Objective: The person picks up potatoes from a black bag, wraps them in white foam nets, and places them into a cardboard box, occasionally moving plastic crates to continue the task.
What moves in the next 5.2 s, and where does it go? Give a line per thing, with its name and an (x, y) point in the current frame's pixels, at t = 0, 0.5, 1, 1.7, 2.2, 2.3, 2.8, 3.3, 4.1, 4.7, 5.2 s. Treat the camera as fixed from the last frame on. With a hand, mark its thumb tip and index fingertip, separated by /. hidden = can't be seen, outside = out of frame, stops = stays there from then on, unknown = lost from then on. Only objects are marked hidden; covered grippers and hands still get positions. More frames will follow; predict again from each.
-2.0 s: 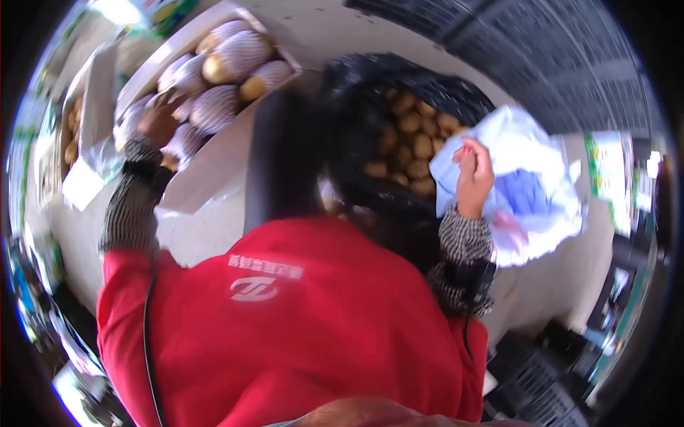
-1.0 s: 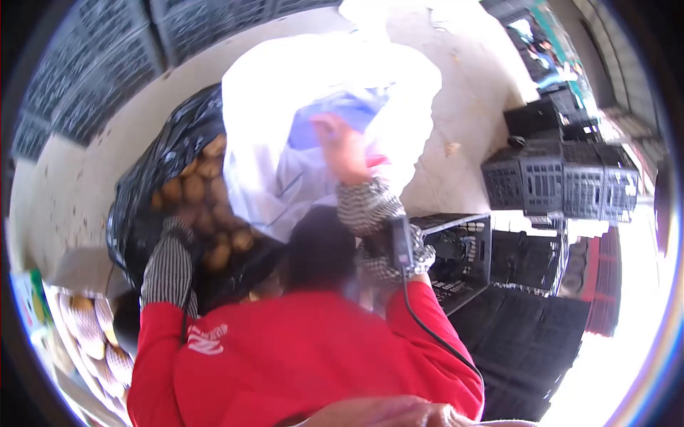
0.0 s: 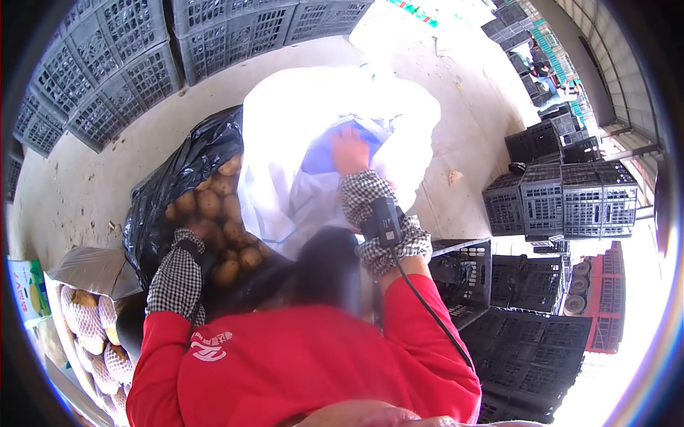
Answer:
large oblong potato: hidden (217, 244) (217, 274) (179, 346) (199, 342) (199, 343) (202, 340) (161, 355) (84, 399) (94, 381) hidden
white foam net: hidden (345, 170) (222, 232) (217, 268) (208, 278) (210, 273) (198, 280) (199, 305) (83, 396) (94, 380) hidden
left hand: (209, 230)/(200, 210) (219, 241)/(204, 216) (182, 271)/(204, 247) (180, 345)/(163, 279) (193, 342)/(185, 282) (194, 344)/(187, 283) (186, 336)/(191, 282) (156, 341)/(154, 287) unknown
right hand: (336, 144)/(335, 136) (343, 151)/(345, 148) (249, 241)/(245, 219) (241, 239)/(237, 229) (228, 253)/(221, 246) (230, 248)/(222, 241) (220, 267)/(214, 258) (201, 267)/(189, 248) (138, 354)/(136, 350) (210, 229)/(205, 222) (299, 182)/(292, 178)

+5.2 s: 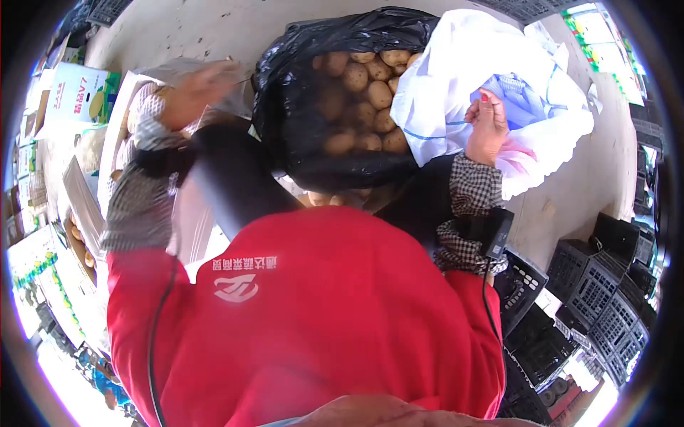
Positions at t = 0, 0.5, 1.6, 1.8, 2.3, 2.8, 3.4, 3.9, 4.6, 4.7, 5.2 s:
yellow potato: hidden hidden (405, 66) (400, 109) (359, 161) (307, 114) (36, 277) (98, 210) hidden hidden hidden
white foam net: hidden hidden (495, 93) (462, 102) (395, 107) (305, 96) (36, 276) (99, 209) hidden hidden hidden
black plastic bag: (347, 98) (347, 98) (347, 98) (347, 98) (347, 98) (347, 98) (347, 98) (347, 98) (320, 92) (321, 95) (327, 64)
left hand: (227, 90)/(235, 71) (336, 62)/(334, 62) (335, 44)/(368, 55) (338, 70)/(369, 75) (326, 162)/(373, 119) (295, 106)/(307, 89) (66, 199)/(59, 193) (107, 198)/(106, 190) (227, 84)/(235, 71) (215, 78)/(222, 73) (343, 89)/(346, 75)
right hand: (485, 98)/(479, 92) (502, 101)/(502, 94) (491, 85)/(486, 85) (477, 94)/(469, 92) (385, 110)/(390, 102) (289, 135)/(288, 125) (255, 133)/(251, 127) (318, 100)/(311, 93) (470, 112)/(466, 104) (465, 110)/(462, 101) (464, 113)/(466, 104)

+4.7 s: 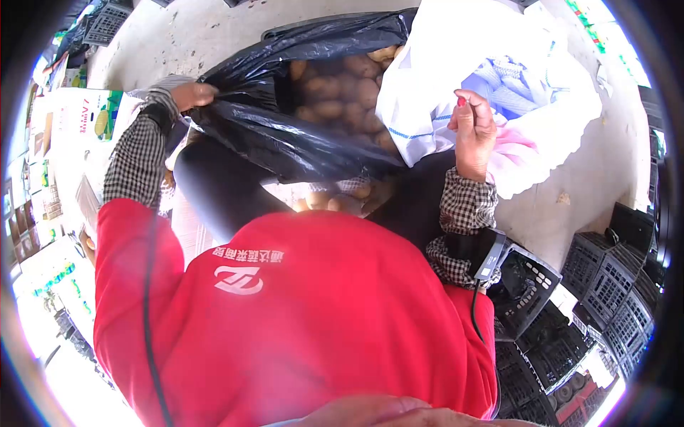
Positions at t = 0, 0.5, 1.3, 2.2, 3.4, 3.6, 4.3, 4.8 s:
dirt-spotted potato: hidden hidden (345, 79) (323, 145) (311, 168) (312, 171) (154, 152) (114, 173)
white foam net: hidden hidden hidden (370, 133) (357, 137) (355, 130) (152, 151) (113, 171)
black plastic bag: (315, 98) (308, 74) stops
left hand: (206, 92)/(212, 86) (337, 90)/(339, 76) (334, 65)/(353, 73) (284, 143)/(333, 102) (275, 169)/(328, 121) (274, 165)/(331, 124) (167, 136)/(172, 111) (121, 183)/(114, 166)
right hand: (461, 103)/(457, 94) (462, 106)/(463, 96) (485, 72)/(484, 62) (357, 121)/(367, 94) (358, 114)/(363, 99) (374, 106)/(366, 95) (222, 163)/(217, 153) (261, 122)/(259, 114)

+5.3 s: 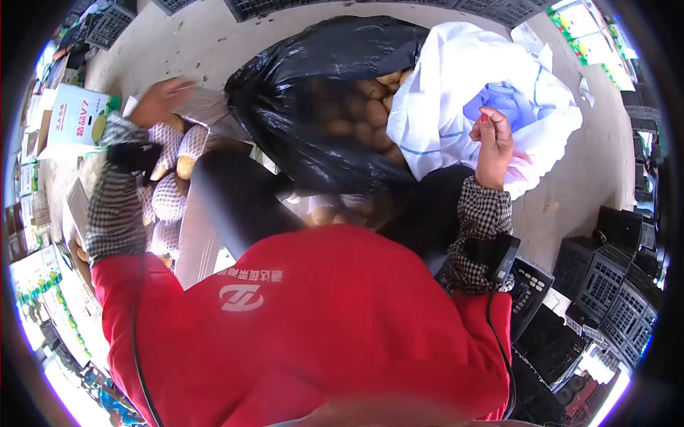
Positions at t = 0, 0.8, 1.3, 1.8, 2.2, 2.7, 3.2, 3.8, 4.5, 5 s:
large yellow potato: hidden hidden hidden (349, 91) (356, 122) (345, 173) (257, 135) (132, 132) hidden hidden
white foam net: hidden hidden hidden hidden (416, 116) (399, 116) (242, 102) (133, 129) hidden hidden
left hand: (182, 105)/(188, 91) (353, 87)/(345, 84) (355, 85)/(348, 84) (337, 72)/(359, 80) (343, 136)/(371, 97) (293, 191)/(353, 152) (230, 143)/(238, 110) (131, 149)/(131, 137) (353, 125)/(356, 117) (371, 89)/(375, 80)
right hand: (485, 118)/(482, 110) (481, 107)/(481, 98) (477, 121)/(478, 118) (487, 112)/(489, 107) (439, 116)/(441, 107) (378, 94)/(358, 90) (246, 126)/(238, 120) (332, 111)/(320, 95) (454, 125)/(451, 115) (451, 126)/(451, 114)

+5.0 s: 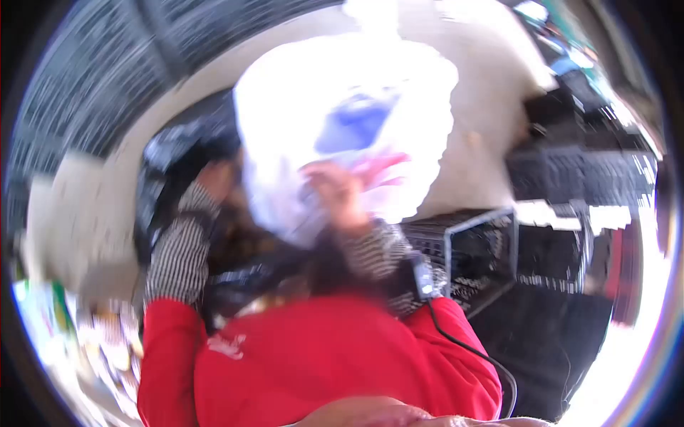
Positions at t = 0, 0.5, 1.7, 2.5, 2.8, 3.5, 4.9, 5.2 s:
round yellow potato: hidden (214, 175) (204, 308) (219, 285) (217, 278) (101, 409) hidden hidden
white foam net: hidden hidden (234, 272) (219, 273) (217, 276) (100, 408) hidden hidden
left hand: (234, 174)/(234, 160) (216, 171)/(218, 166) (180, 336)/(202, 290) (240, 292)/(205, 257) (234, 288)/(203, 254) (113, 405)/(90, 402) (235, 213)/(237, 205) (229, 239)/(225, 234)
right hand: (317, 181)/(308, 171) (350, 141)/(350, 137) (254, 260)/(234, 265) (239, 310)/(234, 296) (243, 285)/(239, 254) (178, 335)/(167, 317) (322, 152)/(316, 141) (329, 167)/(329, 163)

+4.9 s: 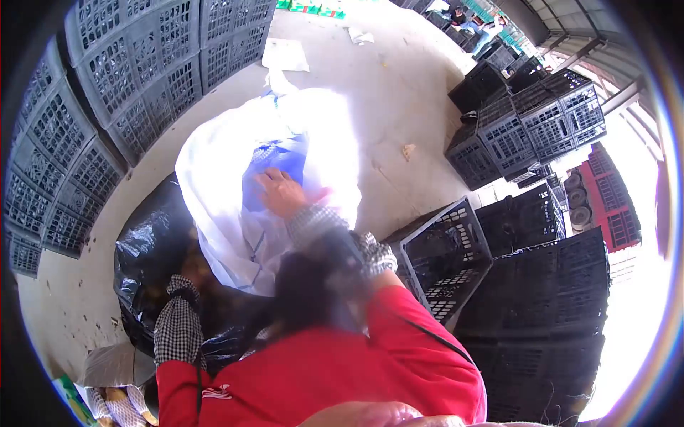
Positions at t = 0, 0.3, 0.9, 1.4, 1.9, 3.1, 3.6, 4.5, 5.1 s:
yellow potato: hidden hidden hidden hidden hidden hidden (185, 287) (217, 413) outside
white foam net: hidden hidden hidden hidden hidden hidden hidden (197, 341) outside
left hand: (210, 264)/(211, 258) (210, 286)/(206, 284) (183, 281)/(183, 275) (203, 276)/(198, 264) (202, 289)/(195, 272) (217, 276)/(211, 263) (173, 292)/(188, 281) outside/(193, 385) unknown
right hand: (267, 191)/(261, 184) (277, 204)/(277, 202) (218, 258)/(210, 252) (224, 232)/(217, 228) (239, 213)/(232, 209) (267, 209)/(265, 206) (264, 206)/(261, 202) (188, 342)/(173, 334) unknown

